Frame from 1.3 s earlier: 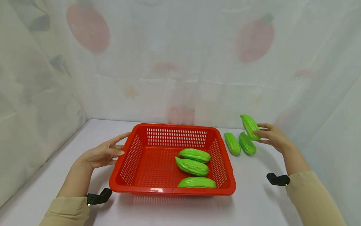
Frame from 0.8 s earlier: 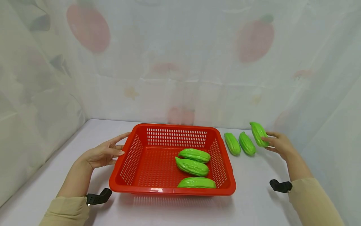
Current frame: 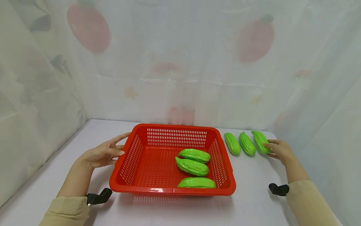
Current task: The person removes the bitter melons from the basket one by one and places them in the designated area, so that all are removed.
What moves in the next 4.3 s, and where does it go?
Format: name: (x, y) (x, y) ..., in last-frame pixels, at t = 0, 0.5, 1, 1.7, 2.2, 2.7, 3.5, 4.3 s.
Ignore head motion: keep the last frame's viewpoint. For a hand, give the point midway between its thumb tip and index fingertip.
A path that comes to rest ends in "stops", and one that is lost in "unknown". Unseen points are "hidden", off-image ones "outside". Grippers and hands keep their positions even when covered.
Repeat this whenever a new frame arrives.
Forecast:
right hand: (264, 143) (263, 144) (263, 145) (264, 145) (267, 141) (267, 132) (249, 120) (227, 105)

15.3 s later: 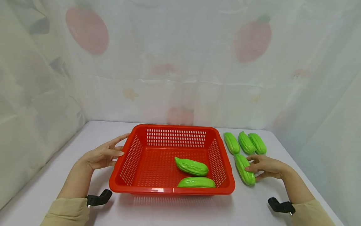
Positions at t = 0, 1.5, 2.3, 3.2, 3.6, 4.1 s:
right hand: (243, 166) (246, 158) (234, 141) (212, 133) (203, 128) (188, 126)

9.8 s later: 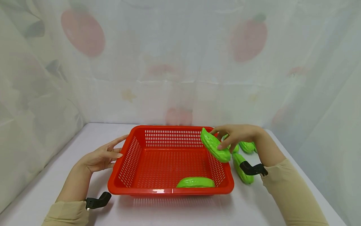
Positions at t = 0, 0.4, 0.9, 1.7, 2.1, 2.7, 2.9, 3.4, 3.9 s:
green bitter melon: (215, 146) (222, 146) (232, 149) (254, 161) (259, 165) (260, 169) stops
right hand: (210, 142) (219, 142) (229, 145) (251, 155) (256, 159) (258, 163) stops

